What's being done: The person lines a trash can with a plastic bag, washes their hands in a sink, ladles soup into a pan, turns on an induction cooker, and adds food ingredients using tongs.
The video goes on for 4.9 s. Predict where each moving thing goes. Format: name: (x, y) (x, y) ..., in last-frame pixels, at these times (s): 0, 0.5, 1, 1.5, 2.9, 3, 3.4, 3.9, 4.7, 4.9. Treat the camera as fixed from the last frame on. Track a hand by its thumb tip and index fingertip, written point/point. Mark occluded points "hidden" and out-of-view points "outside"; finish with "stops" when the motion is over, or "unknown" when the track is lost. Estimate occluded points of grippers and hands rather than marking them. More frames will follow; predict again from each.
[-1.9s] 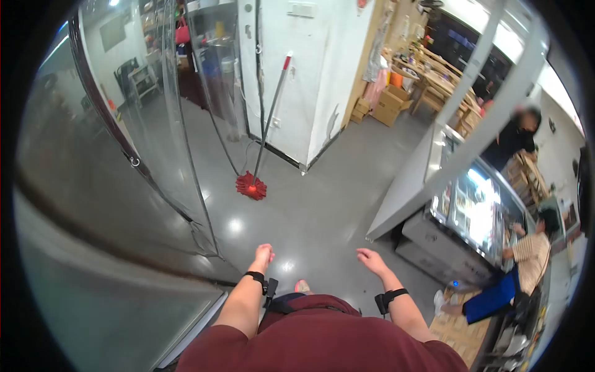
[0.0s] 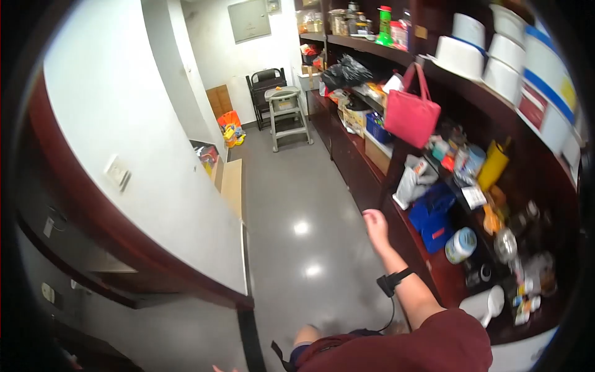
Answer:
black plastic trash bag: (351, 71) (351, 71) (350, 68) (354, 71) (328, 84) (328, 91) (332, 98) (323, 82) (301, 151) (304, 153)
pile of black plastic bags: (333, 78) (333, 78) (333, 78) (333, 78) (333, 78) (333, 78) (350, 70) (356, 67) (341, 68) (346, 70)
left hand: (237, 369)/(212, 366) (246, 187)/(239, 181) (305, 96)/(304, 92) (328, 69)/(330, 64) (317, 75)/(321, 74) (320, 66)/(321, 63) (341, 76)/(350, 65) (353, 72)/(359, 59) (350, 79)/(350, 69) (349, 106)/(352, 101)
right hand: (367, 216)/(366, 213) (331, 134)/(331, 135) (334, 75)/(336, 74) (347, 66)/(349, 65) (326, 74)/(329, 73) (334, 77)/(337, 77) (330, 95)/(338, 97) (301, 94)/(301, 95) (253, 168)/(259, 177) (255, 166)/(262, 177)

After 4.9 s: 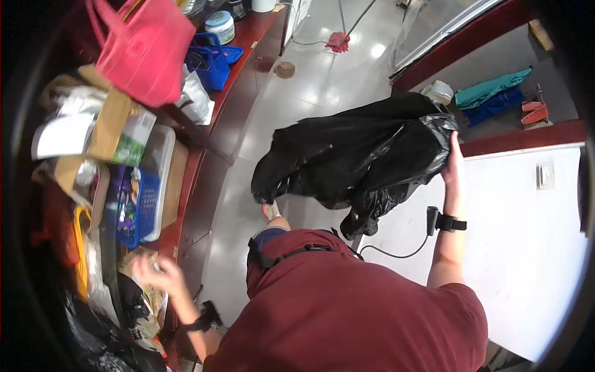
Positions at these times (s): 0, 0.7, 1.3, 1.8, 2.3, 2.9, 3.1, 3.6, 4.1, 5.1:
black plastic trash bag: (358, 158) (439, 117) (403, 27) (419, 5) outside outside outside outside outside (499, 41)
clear plastic strip curtain: (388, 27) (388, 27) (388, 27) outside (465, 15) hidden hidden hidden hidden hidden
left hand: (156, 256)/(142, 255) (365, 116)/(365, 111) (405, 27)/(401, 26) outside outside outside outside outside (456, 3)/(456, 6) (498, 39)/(498, 41)
right hand: (454, 131)/(438, 128) (501, 115)/(489, 101) (410, 14)/(407, 21) outside (464, 8)/(469, 13) outside outside outside outside (512, 50)/(512, 50)

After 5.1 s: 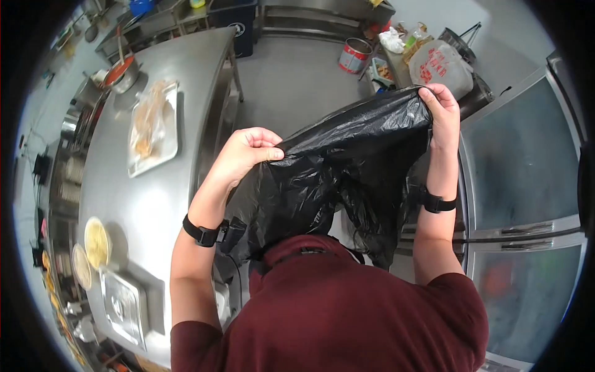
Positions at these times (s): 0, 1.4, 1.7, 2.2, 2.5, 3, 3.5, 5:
black plastic trash bag: (339, 167) (301, 5) outside outside outside outside outside outside
left hand: (281, 153)/(281, 142) outside outside outside outside outside outside (237, 1)/(240, 2)
right hand: (422, 90)/(424, 87) outside/(310, 2) outside outside outside outside outside outside

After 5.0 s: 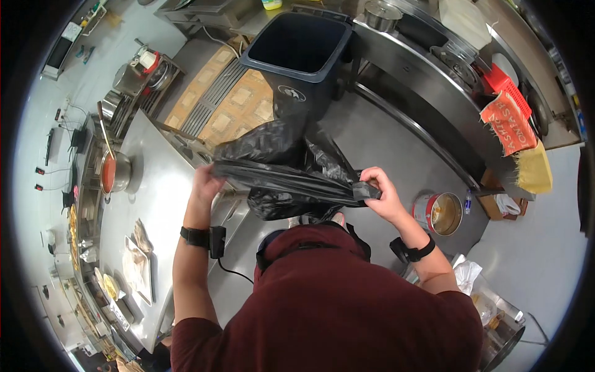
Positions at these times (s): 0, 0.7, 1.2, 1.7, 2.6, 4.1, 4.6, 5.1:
black plastic trash bag: (290, 174) (365, 174) (356, 161) (193, 102) (225, 38) (303, 61) (295, 51) (297, 67)
left hand: (212, 160)/(221, 156) (185, 175)/(191, 175) (329, 148)/(330, 146) (114, 196)/(119, 187) (170, 62)/(173, 60) (209, 85)/(210, 88) (276, 40)/(276, 31) (265, 69)/(260, 67)
right hand: (361, 194)/(366, 180) (433, 167)/(428, 162) (363, 221)/(378, 181) (292, 133)/(282, 128) (300, 70)/(294, 70) (381, 97)/(385, 104) (328, 49)/(338, 53) (325, 59)/(342, 62)

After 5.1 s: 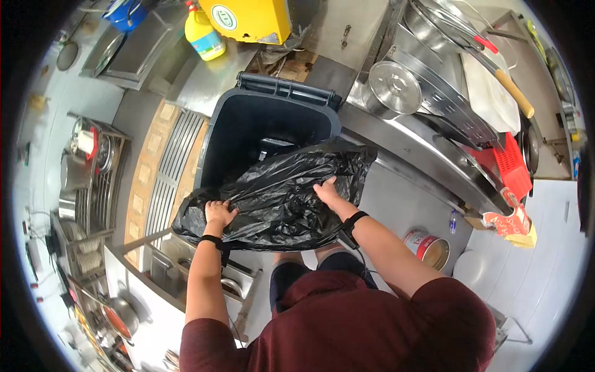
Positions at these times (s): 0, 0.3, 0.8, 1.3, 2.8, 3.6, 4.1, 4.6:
black plastic trash bag: (279, 203) (275, 234) (268, 266) (269, 255) (263, 217) (264, 222) (279, 218) (269, 219)
dark gray trash can: (267, 144) (258, 177) (251, 203) (246, 202) hidden hidden hidden hidden
left hand: (237, 210)/(227, 200) (227, 248)/(216, 234) (209, 270)/(186, 261) (185, 252)/(181, 254) (276, 301)/(278, 299) (306, 284)/(305, 280) (310, 248)/(308, 245) (321, 212)/(320, 209)
right hand: (315, 186)/(335, 178) (303, 229)/(325, 218) (308, 258)/(322, 252) (344, 176)/(341, 168) (321, 165)/(321, 167) (335, 159)/(333, 149) (340, 173)/(337, 172) (344, 223)/(342, 223)

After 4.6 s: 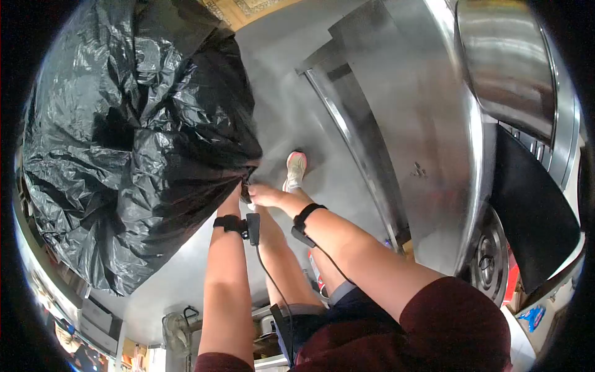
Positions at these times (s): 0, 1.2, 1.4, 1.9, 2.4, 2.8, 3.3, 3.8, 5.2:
black plastic trash bag: (139, 144) (158, 144) (153, 149) (134, 146) (129, 153) (133, 151) (134, 157) (134, 150) (137, 154)
left hand: (221, 168)/(223, 162) (226, 177)/(230, 169) (238, 170)/(242, 164) (279, 199)/(264, 185) (216, 148)/(228, 154) (229, 167)/(227, 168) (239, 188)/(238, 177) (234, 167)/(234, 164) (240, 172)/(240, 172)
right hand: (249, 201)/(248, 198) (256, 143)/(258, 139) (255, 168)/(257, 158) (240, 179)/(242, 170) (232, 189)/(234, 189) (229, 153)/(231, 154) (235, 172)/(239, 164) (241, 170)/(240, 161) (248, 169)/(244, 169)

